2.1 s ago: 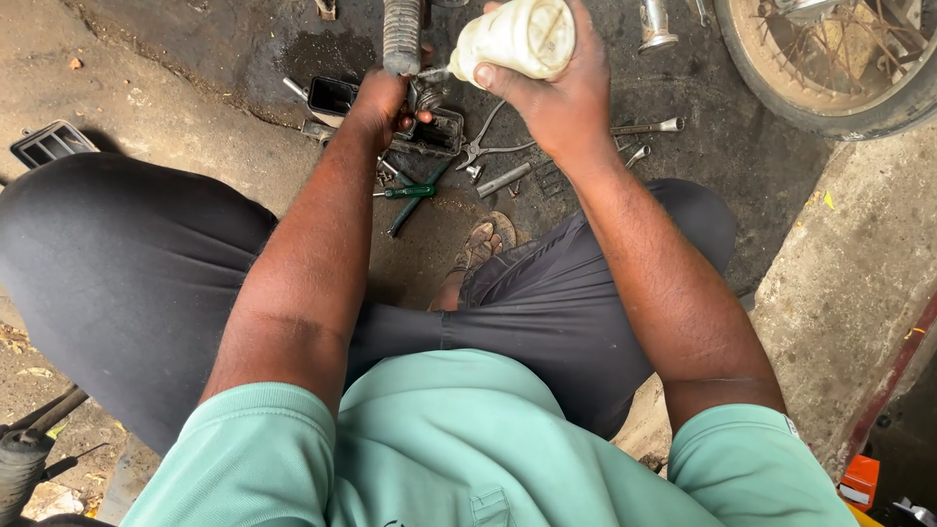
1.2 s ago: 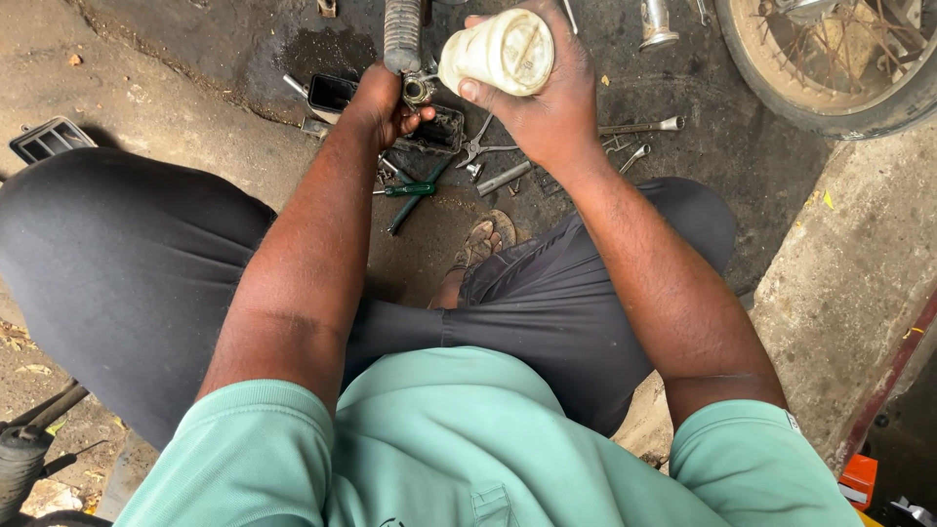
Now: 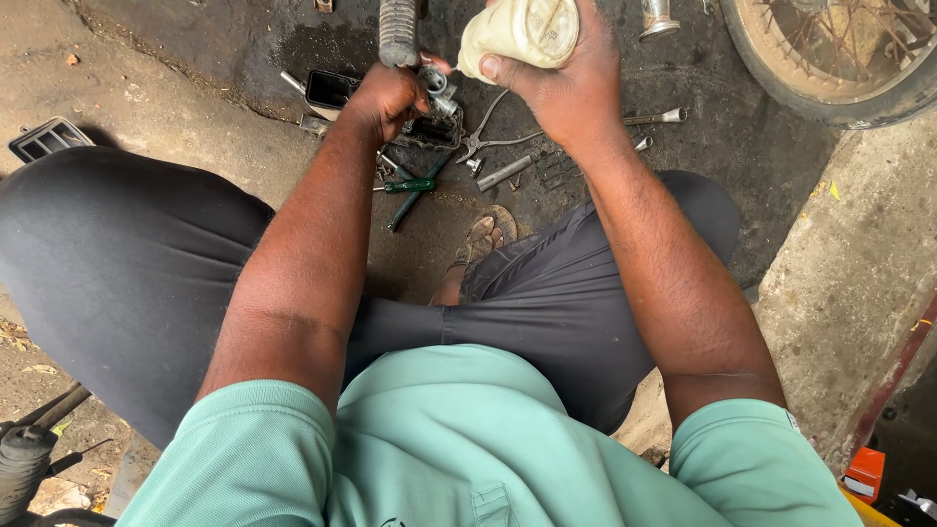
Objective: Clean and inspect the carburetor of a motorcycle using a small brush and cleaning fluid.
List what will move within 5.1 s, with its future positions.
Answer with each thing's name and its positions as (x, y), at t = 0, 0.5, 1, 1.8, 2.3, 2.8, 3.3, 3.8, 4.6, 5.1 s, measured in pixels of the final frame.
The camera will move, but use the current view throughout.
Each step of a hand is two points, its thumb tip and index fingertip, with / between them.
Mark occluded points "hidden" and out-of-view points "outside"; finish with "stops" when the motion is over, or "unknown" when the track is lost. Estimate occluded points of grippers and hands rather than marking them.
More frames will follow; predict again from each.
off-white plastic squeeze bottle: (518, 34) (511, 34) (508, 36) (505, 36) (504, 37) (506, 38) (490, 55) stops
gray metal carburetor: (438, 92) (443, 98) (448, 103) (450, 106) (450, 105) (450, 104) (423, 82) stops
left hand: (425, 106)/(443, 71) (428, 118)/(454, 81) (433, 123)/(464, 86) (436, 125)/(466, 90) (437, 125)/(466, 90) (435, 124)/(465, 88) (428, 50)/(443, 75) (401, 44)/(429, 64) (415, 35)/(449, 65) (404, 49)/(438, 79)
right hand: (481, 68)/(515, 7) (479, 68)/(512, 6) (476, 68)/(512, 7) (476, 69)/(511, 9) (477, 69)/(511, 9) (481, 73)/(511, 10) (461, 84)/(488, 15) (461, 83)/(492, 15) (463, 75)/(494, 14) (464, 71)/(497, 14)

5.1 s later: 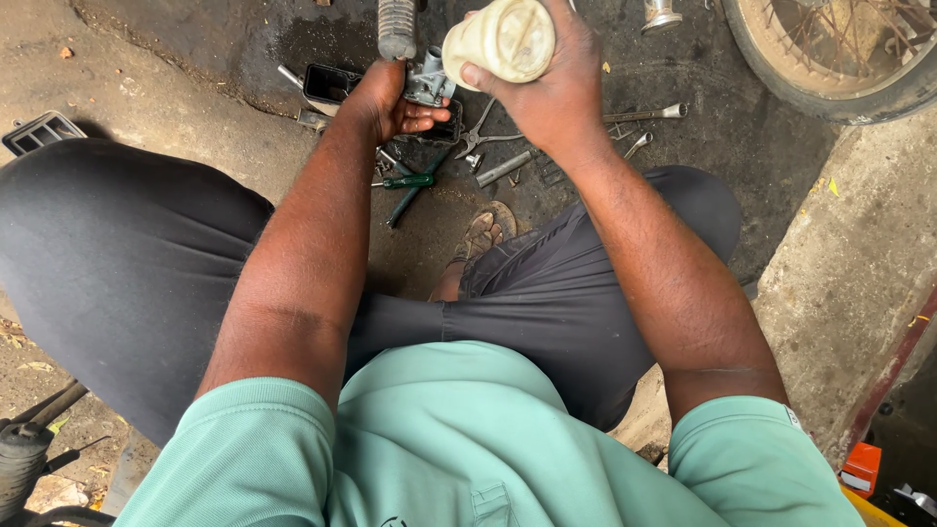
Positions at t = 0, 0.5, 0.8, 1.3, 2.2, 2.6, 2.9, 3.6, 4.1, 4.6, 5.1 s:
off-white plastic squeeze bottle: (499, 42) (505, 39) (503, 43) (505, 39) (499, 45) (515, 76) (535, 55) outside outside outside hidden
gray metal carburetor: (427, 79) (435, 75) (428, 76) (444, 95) (436, 98) (412, 80) (405, 72) (438, 66) outside outside outside
left hand: (405, 44)/(439, 75) (408, 42)/(431, 65) (407, 33)/(435, 57) (440, 96)/(445, 74) (434, 72)/(438, 73) (390, 56)/(414, 66) (381, 44)/(404, 58) (443, 13)/(446, 56) outside outside outside
right hand: (467, 66)/(501, 8) (472, 67)/(508, 9) (471, 72)/(505, 10) (470, 73)/(505, 11) (467, 69)/(504, 13) (512, 63)/(518, 59) (551, 98)/(559, 85) (495, 17)/outside (464, 57)/(467, 51) outside outside

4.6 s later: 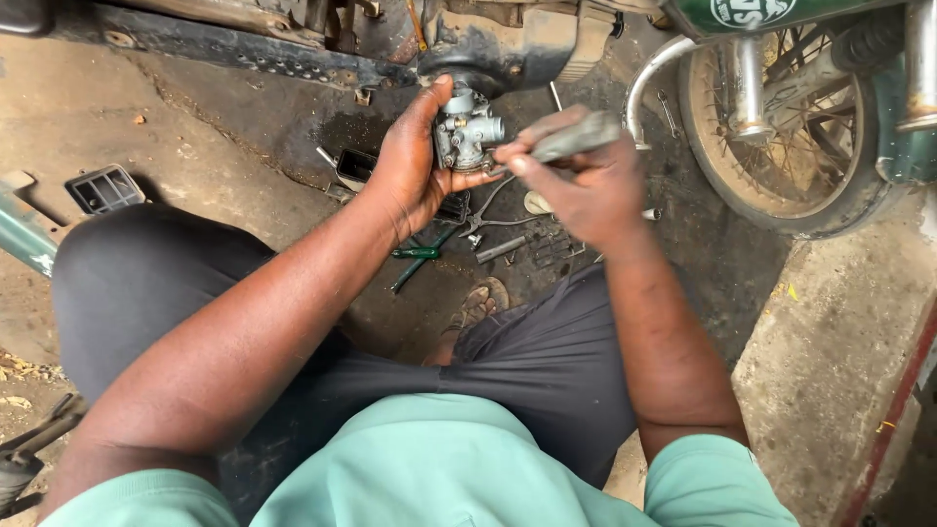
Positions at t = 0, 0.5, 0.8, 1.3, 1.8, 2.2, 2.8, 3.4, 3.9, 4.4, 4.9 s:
gray metal carburetor: (467, 132) (470, 118) (463, 115) (453, 109) (444, 103) (455, 105) (466, 108) (474, 114) (473, 118) (482, 120) (479, 135)
screwdriver with metal socket handle: (564, 143) (544, 166) (532, 181) (503, 212) (503, 218) (524, 193) (554, 170) (558, 180) (535, 193) (541, 195) (585, 185)
left hand: (441, 80)/(475, 103) (437, 79)/(473, 96) (423, 77)/(469, 88) (409, 73)/(468, 80) (399, 69)/(449, 77) (411, 73)/(453, 75) (424, 75)/(468, 78) (442, 88)/(462, 89) (442, 91)/(455, 91) (453, 86)/(475, 95) (451, 90)/(469, 98)
right hand: (512, 166)/(520, 155) (494, 163)/(501, 144) (483, 169)/(502, 160) (467, 179)/(486, 185) (464, 187)/(484, 195) (490, 153)/(503, 168) (504, 144)/(521, 150) (510, 147)/(525, 155) (498, 155)/(516, 166) (501, 156)/(517, 163) (531, 162)/(543, 175)

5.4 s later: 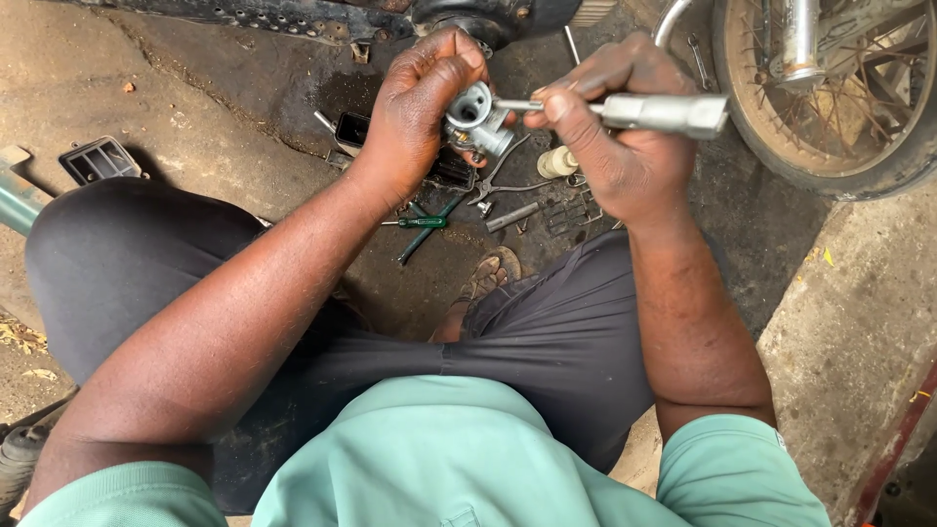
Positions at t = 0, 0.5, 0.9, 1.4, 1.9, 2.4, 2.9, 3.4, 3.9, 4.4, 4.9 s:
gray metal carburetor: (476, 120) (461, 138) (462, 146) (462, 165) (453, 165) (451, 178) (449, 157) (451, 147) (448, 153) (445, 160) (453, 171)
screwdriver with metal socket handle: (622, 111) (620, 120) (638, 112) (611, 145) (635, 110) (606, 128) (598, 143) (609, 142) (615, 156) (580, 186) (589, 186)
left hand: (464, 58)/(475, 81) (462, 72)/(493, 69) (468, 90)/(507, 61) (482, 109)/(524, 38) (470, 140)/(539, 53) (476, 107)/(553, 111) (466, 60)/(548, 99) (449, 30)/(538, 88) (422, 6)/(543, 87) (447, 26)/(549, 88) (461, 58)/(554, 102)
right hand: (571, 80)/(590, 90) (557, 95)/(578, 99) (568, 103)/(584, 109) (557, 132)/(574, 134) (565, 112)/(587, 120) (540, 134)/(562, 128) (527, 135)/(547, 133) (533, 129)/(552, 126) (537, 146)/(557, 153) (507, 199)/(524, 184) (511, 199)/(524, 185)

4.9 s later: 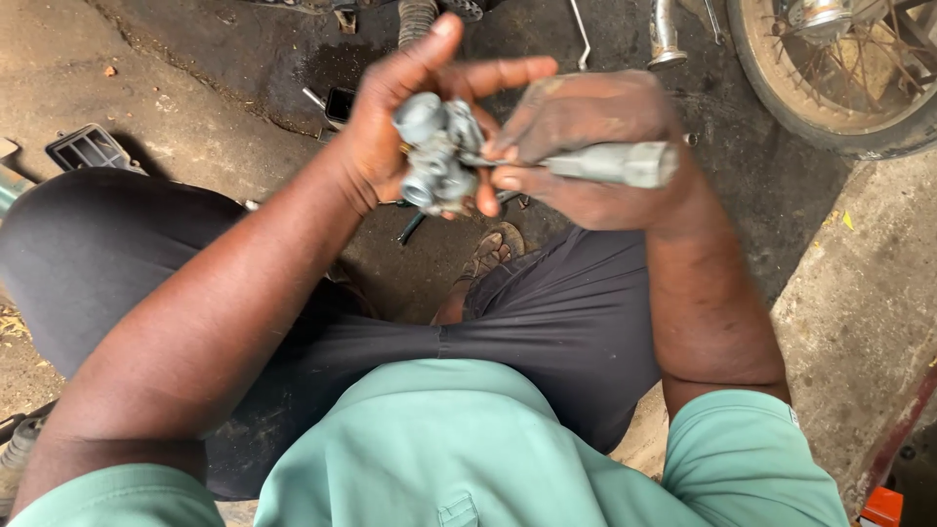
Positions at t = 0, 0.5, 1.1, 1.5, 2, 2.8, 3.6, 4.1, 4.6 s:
gray metal carburetor: (436, 152) (437, 138) (433, 127) (434, 119) (431, 125) (431, 129) (428, 124) (426, 122) (424, 116)
screwdriver with metal socket handle: (580, 162) (581, 143) (582, 138) (589, 129) (604, 116) (616, 103) (622, 116) (620, 103) (620, 93)
left hand: (435, 26)/(543, 73) (427, 16)/(532, 55) (416, 0)/(523, 38) (415, 5)/(520, 36) outside/(521, 33) outside/(530, 35) outside/(523, 36) outside/(525, 28) outside/(518, 20)
right hand: (497, 180)/(510, 164) (507, 168)/(528, 153) (509, 138)/(529, 130) (515, 131)/(539, 126) (520, 105)/(543, 105) (537, 104)/(560, 103) (539, 120)/(561, 110) (541, 98)/(566, 101) (542, 83)/(568, 80)

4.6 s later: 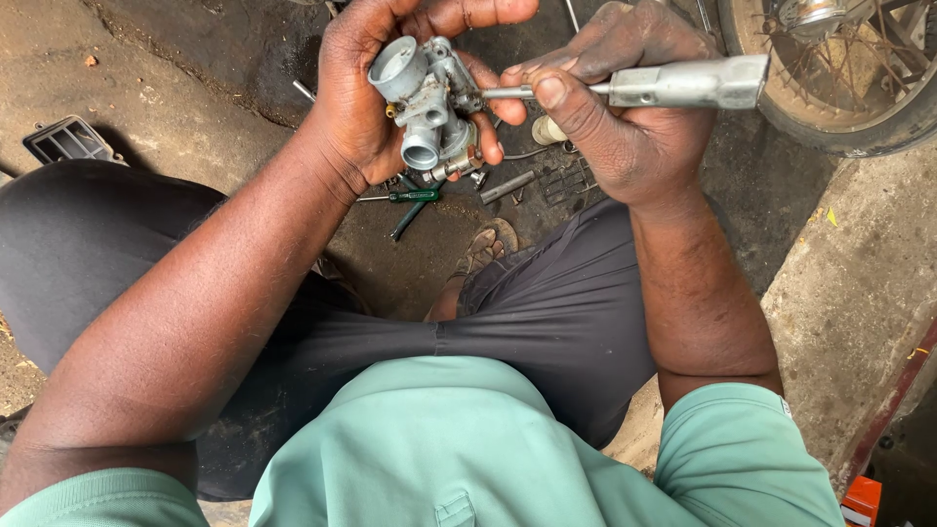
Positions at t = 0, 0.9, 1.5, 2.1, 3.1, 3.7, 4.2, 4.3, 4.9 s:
gray metal carburetor: (426, 107) (434, 124) (413, 133) (416, 131) (463, 78) stops
screwdriver with metal socket handle: (627, 88) (611, 130) (579, 179) (563, 184) (568, 118) (572, 96) (565, 98) (586, 61) (559, 105)
left hand: outside/(523, 11) outside/(530, 32) outside/(534, 66) outside/(534, 78) (442, 1)/(478, 32) (441, 5)/(469, 24) (449, 8)/(463, 28) stops
right hand: (548, 75)/(574, 74) (518, 131)/(541, 131) (481, 179)/(505, 168) (477, 174)/(505, 162) (491, 110)/(513, 97) (484, 105)/(506, 82) (491, 101)/(505, 84) (506, 85)/(519, 69) (485, 115)/(496, 94)

